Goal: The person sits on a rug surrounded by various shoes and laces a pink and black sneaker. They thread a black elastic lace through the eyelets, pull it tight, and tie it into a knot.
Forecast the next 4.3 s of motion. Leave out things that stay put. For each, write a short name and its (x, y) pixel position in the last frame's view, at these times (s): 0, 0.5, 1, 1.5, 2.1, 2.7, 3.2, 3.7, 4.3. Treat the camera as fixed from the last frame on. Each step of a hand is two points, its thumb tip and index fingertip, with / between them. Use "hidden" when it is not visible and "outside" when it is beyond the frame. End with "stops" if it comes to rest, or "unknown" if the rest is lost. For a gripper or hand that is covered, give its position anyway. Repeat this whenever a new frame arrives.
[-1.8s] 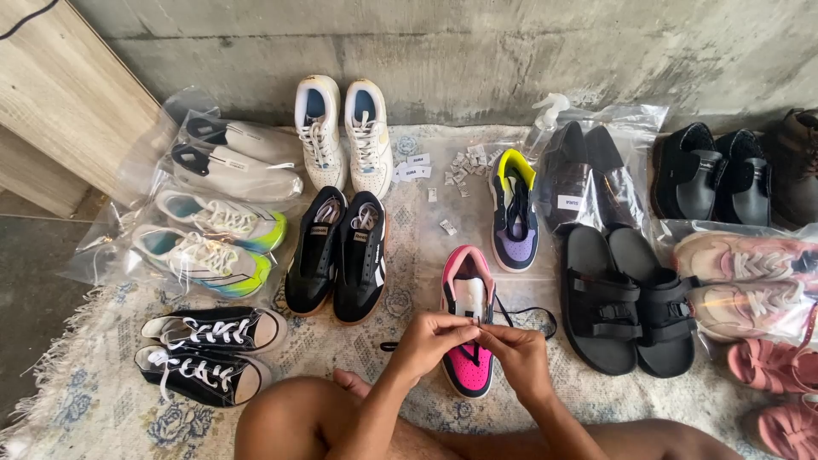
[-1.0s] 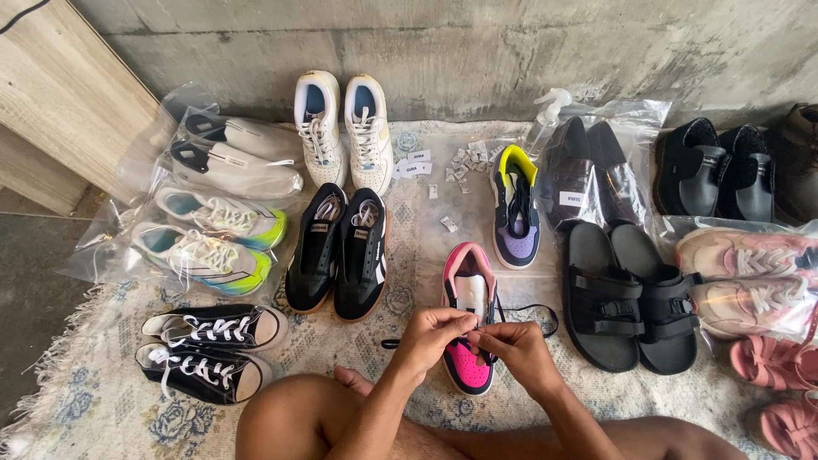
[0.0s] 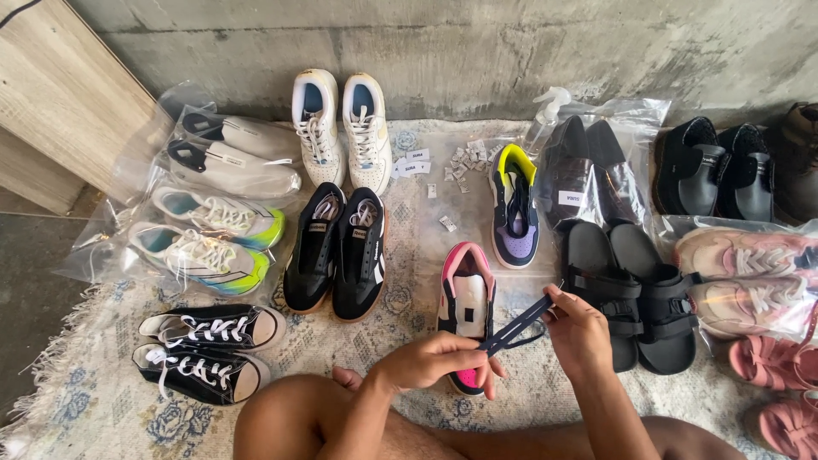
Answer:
black shoelace: (514, 327) (452, 335) (464, 346) (484, 327) (502, 310) (505, 337) (474, 351) (477, 333) (474, 339)
left hand: (482, 362)/(472, 388) (376, 365)/(379, 399) (423, 362)/(422, 331) (494, 342)/(506, 348) (507, 351)/(500, 377) (508, 401)/(496, 434) (483, 319)/(505, 355) (485, 302)/(511, 311) (486, 308)/(510, 326)
right hand: (559, 292)/(549, 292) (525, 301)/(524, 312) (528, 300)/(524, 304) (489, 321)/(487, 329) (504, 261)/(504, 270) (507, 291)/(505, 294) (539, 326)/(512, 345) (482, 349)/(471, 332) (473, 347)/(462, 357)

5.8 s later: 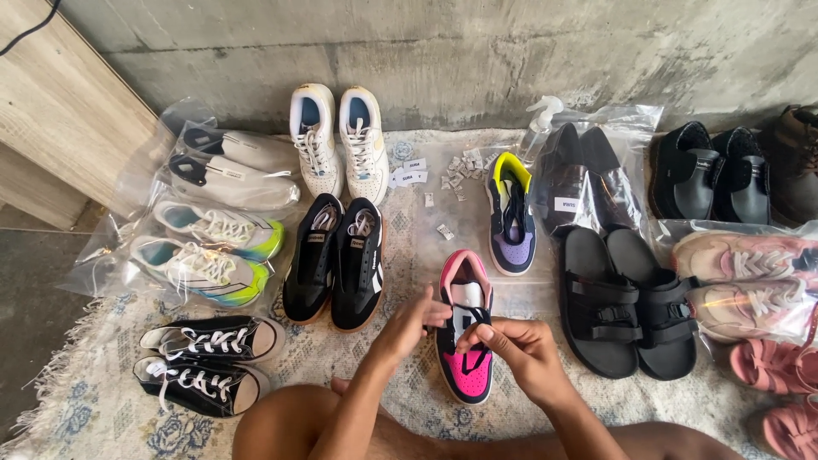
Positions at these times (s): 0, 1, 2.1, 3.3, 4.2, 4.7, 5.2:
black shoelace: (474, 335) (478, 322) (475, 304) (483, 307) (499, 299) (479, 306) (479, 322)
left hand: (424, 289)/(451, 309) (460, 372)/(473, 288) (481, 379)/(475, 292) (478, 374)/(472, 278) (479, 381)/(469, 279) (494, 361)/(466, 254) (474, 322)/(487, 298)
right hand: (482, 333)/(467, 339) (487, 309)/(472, 319) (475, 312)/(462, 327) (482, 309)/(468, 324) (526, 281)/(512, 300) (493, 292)/(483, 310) (474, 327)/(465, 335)

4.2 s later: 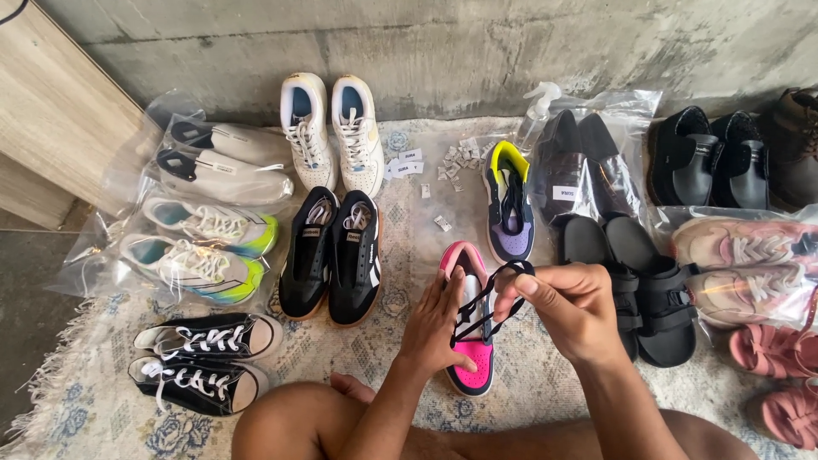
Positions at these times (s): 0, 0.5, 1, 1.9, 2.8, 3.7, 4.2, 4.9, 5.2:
black shoelace: (492, 299) (471, 306) (472, 322) (474, 293) (439, 294) (457, 300) (435, 306) (455, 308) (465, 320)
left hand: (473, 377)/(461, 275) (487, 360)/(458, 251) (467, 322)/(480, 298) (461, 254)/(474, 240) (501, 370)/(438, 326) (497, 361)/(433, 320) (491, 363)/(441, 325) (444, 305)/(436, 263) (469, 301)/(484, 290)
right hand: (520, 280)/(506, 300) (486, 291)/(476, 310) (467, 326)/(458, 335) (475, 322)/(462, 327) (464, 310)/(451, 316) (511, 306)/(499, 311) (454, 314)/(446, 322) (468, 316)/(455, 327) (473, 317)/(461, 330)

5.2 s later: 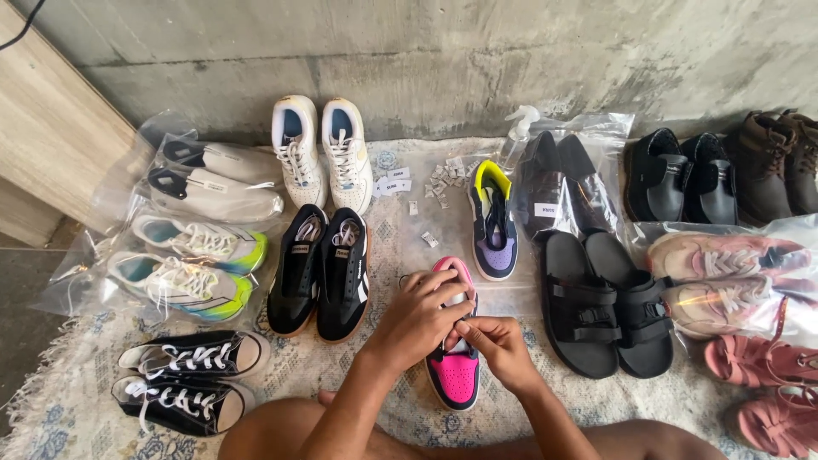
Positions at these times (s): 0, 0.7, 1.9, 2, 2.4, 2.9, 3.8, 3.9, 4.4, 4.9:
black shoelace: (452, 332) (454, 325) (457, 315) (456, 314) (437, 299) (434, 301) (449, 346) (450, 349) (451, 355) (438, 345)
left hand: (456, 313)/(470, 302) (457, 302)/(463, 297) (450, 291)/(456, 284) (441, 291)/(445, 283) (444, 341)/(439, 344) (450, 331)/(443, 348) (239, 278)/(257, 281) (240, 283)/(256, 284) (340, 300)/(286, 276) (450, 335)/(452, 321)
right hand: (460, 329)/(449, 342) (449, 338)/(446, 343) (449, 343)/(456, 348) (452, 339)/(458, 338) (473, 322)/(471, 333) (480, 321)/(471, 330) (639, 263)/(623, 272) (654, 249)/(637, 260) (554, 283)/(545, 291) (448, 345)/(448, 350)

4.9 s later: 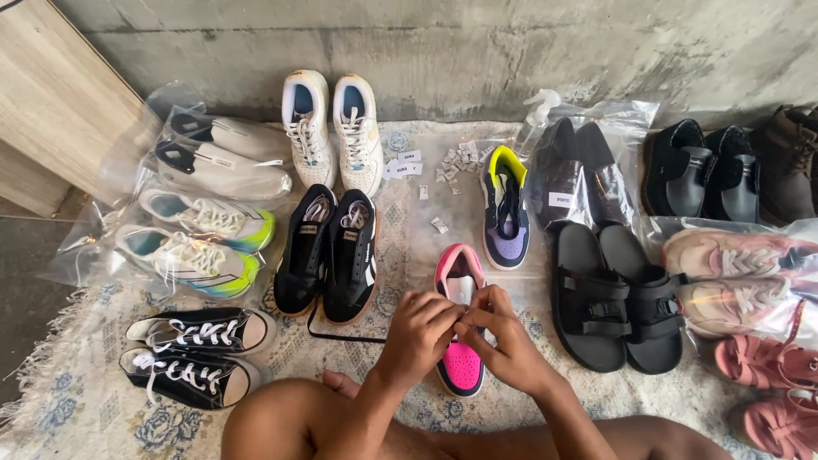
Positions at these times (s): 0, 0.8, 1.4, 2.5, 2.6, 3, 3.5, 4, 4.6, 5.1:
black shoelace: (450, 332) (428, 305) (388, 332) (444, 330) (438, 334) (479, 346) (465, 347) stops
left hand: (463, 322)/(466, 308) (319, 278)/(322, 267) (468, 321)/(469, 322) (455, 331)/(459, 330) (475, 365)/(470, 363) (456, 349)/(464, 343) (448, 348)/(442, 339) (440, 345)/(433, 345) (449, 343)/(446, 351) (449, 346)/(445, 346)
right hand: (460, 333)/(459, 337) (514, 330)/(513, 344) (479, 334)/(478, 346) (497, 327)/(489, 313) (505, 323)/(496, 311) (582, 307)/(566, 317) (494, 356)/(495, 339) (490, 345)/(490, 340) (494, 347)/(494, 344) (505, 343)/(501, 347)

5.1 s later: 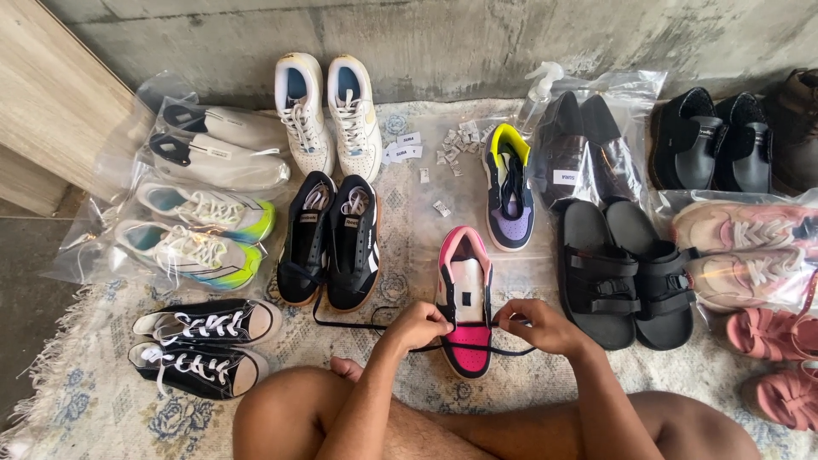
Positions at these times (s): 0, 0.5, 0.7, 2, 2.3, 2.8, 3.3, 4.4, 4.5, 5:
black shoelace: (467, 335) (467, 335) (467, 335) (484, 323) (474, 322) (428, 317) (461, 326) (472, 297) (482, 293) (471, 311)
left hand: (449, 329)/(445, 329) (444, 332)/(442, 332) (444, 331)/(443, 333) (402, 305)/(411, 303) (317, 297)/(332, 307) (250, 235)/(272, 229) (390, 270)/(390, 282) (440, 303)/(442, 316) (424, 297)/(428, 310) (495, 323)/(496, 324)
right hand: (505, 324)/(502, 328) (497, 327)/(495, 330) (498, 328)/(495, 330) (584, 291)/(575, 305) (722, 276)/(698, 300) (751, 221)/(715, 220) (526, 291)/(550, 248) (530, 300)/(511, 282) (543, 299)/(526, 280) (507, 315)/(485, 292)

